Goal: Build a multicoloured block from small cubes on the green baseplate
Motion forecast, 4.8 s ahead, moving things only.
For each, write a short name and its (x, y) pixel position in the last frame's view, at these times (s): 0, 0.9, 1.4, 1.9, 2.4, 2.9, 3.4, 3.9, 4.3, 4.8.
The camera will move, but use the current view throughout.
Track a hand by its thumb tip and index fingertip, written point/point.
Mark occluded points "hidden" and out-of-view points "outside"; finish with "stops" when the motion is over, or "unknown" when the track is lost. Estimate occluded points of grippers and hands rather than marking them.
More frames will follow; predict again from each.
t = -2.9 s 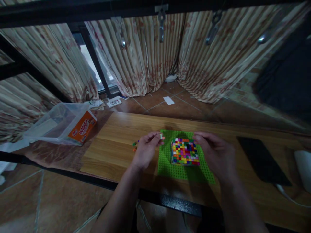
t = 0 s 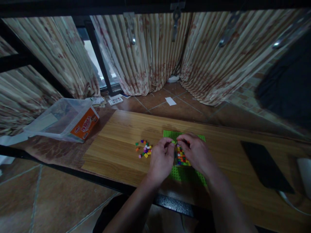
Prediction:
lime green cube: (173, 142) (176, 141) (180, 141) (179, 141) (179, 141) hidden hidden hidden hidden hidden
left hand: (173, 144)/(176, 144) (178, 144)/(179, 142) (172, 145)/(176, 141) (176, 149)/(181, 143) (176, 150)/(182, 144) (174, 140)/(178, 138) (183, 140)/(185, 141) (183, 140)/(185, 142) (162, 127)/(165, 132) (129, 125)/(132, 126)
right hand: (180, 141)/(176, 143) (180, 144)/(177, 144) (185, 143)/(183, 145) (184, 142)/(182, 145) (183, 141)/(182, 146) (190, 138)/(188, 137) (190, 138)/(186, 140) (191, 137)/(185, 139) (201, 136)/(196, 137) (157, 154)/(152, 153)

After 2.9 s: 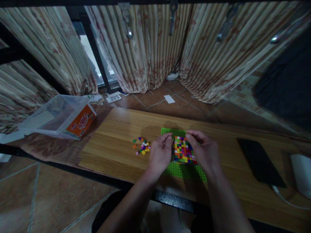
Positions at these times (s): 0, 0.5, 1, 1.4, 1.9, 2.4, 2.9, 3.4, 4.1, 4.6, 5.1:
yellow cube: (143, 152) (143, 152) (143, 152) (143, 152) (143, 152) (143, 152) (143, 154) (144, 153) (189, 137) (183, 140) (181, 140)
left hand: (171, 137)/(175, 135) (179, 137)/(182, 138) (180, 137)/(182, 139) (159, 124)/(162, 129) (125, 122)/(129, 123) (125, 124)/(128, 124) (127, 125)/(130, 125) (128, 125)/(131, 125) (134, 125)/(135, 125) stops
right hand: (186, 135)/(185, 134) (186, 135)/(183, 137) (187, 134)/(182, 137) (198, 133)/(193, 134) (153, 151)/(149, 150) (148, 152)/(145, 151) (146, 155)/(141, 154) (145, 155)/(141, 157) (189, 138)/(188, 133) (186, 139)/(183, 140) (181, 141)/(181, 138)

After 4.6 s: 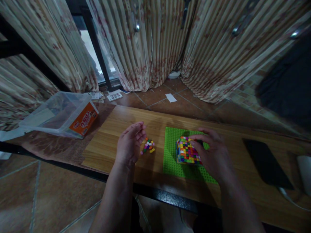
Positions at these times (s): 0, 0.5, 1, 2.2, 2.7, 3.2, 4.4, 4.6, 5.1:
yellow cube: (152, 150) (152, 150) (152, 150) (152, 150) (152, 152) (172, 142) (196, 141) (197, 140) (191, 142)
right hand: (193, 139)/(189, 139) (187, 141)/(187, 138) (188, 135)/(185, 136) (164, 147)/(159, 147) (156, 151)/(152, 151) (172, 145)/(170, 142) (197, 140)/(197, 140) (198, 138)/(200, 139) (191, 137)/(193, 136)

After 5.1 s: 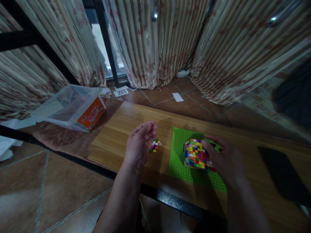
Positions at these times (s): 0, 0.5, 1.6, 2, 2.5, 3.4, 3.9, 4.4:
yellow cube: hidden hidden hidden (155, 151) (157, 153) (204, 145) hidden hidden
left hand: (153, 124)/(153, 123) (153, 124)/(153, 124) (147, 123)/(149, 122) (145, 122)/(147, 122) (146, 123)/(147, 122) (151, 123)/(150, 122) stops
right hand: (202, 140)/(203, 138) (201, 142)/(200, 141) (171, 148)/(167, 147) (157, 153)/(152, 151) (159, 155)/(154, 156) (207, 145)/(204, 143) (213, 144)/(212, 143) (206, 141)/(206, 140)

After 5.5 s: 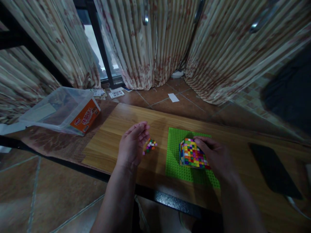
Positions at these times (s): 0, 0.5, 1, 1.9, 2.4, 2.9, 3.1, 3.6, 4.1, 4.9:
pink cube: (144, 153) (144, 153) (144, 153) (149, 155) (215, 139) (199, 143) (200, 143) hidden hidden hidden
left hand: (147, 125)/(146, 124) (142, 124)/(144, 123) (136, 124)/(138, 123) (137, 123)/(138, 122) (140, 123)/(141, 122) (141, 124)/(142, 121) (142, 124)/(143, 122) (142, 124)/(143, 122) (145, 126)/(143, 124) (142, 146)/(146, 146)
right hand: (195, 139)/(192, 139) (196, 140)/(195, 141) (150, 154)/(146, 154) (151, 155)/(144, 157) (215, 141)/(212, 140) (202, 143)/(199, 143) (201, 143)/(199, 139) (200, 144)/(201, 133) (204, 144)/(204, 133) (214, 142)/(211, 139)

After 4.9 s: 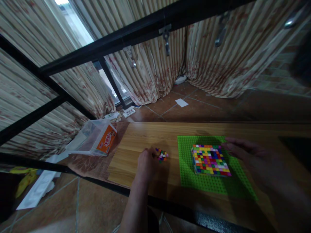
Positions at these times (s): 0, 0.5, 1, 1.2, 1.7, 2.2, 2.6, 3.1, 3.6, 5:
dark green cube: hidden hidden (194, 157) (197, 158) (229, 144) (223, 146) (214, 148) hidden hidden hidden
orange cube: hidden hidden (194, 163) (197, 163) (189, 153) (181, 146) (179, 146) (179, 146) (179, 146) (197, 155)
left hand: (155, 158)/(159, 158) (163, 154)/(162, 153) (194, 159)/(192, 147) (197, 160)/(195, 147) (188, 152)/(188, 145) (178, 146)/(179, 143) (178, 145)/(179, 143) (177, 146)/(178, 144) (177, 146)/(179, 144) (197, 155)/(194, 143)
right hand: (224, 145)/(224, 142) (230, 141)/(228, 139) (200, 160)/(188, 154) (202, 161)/(190, 156) (227, 149)/(224, 146) (224, 148)/(219, 146) (216, 150)/(213, 148) (214, 150)/(212, 142) (217, 144)/(213, 142) (214, 150)/(205, 146)

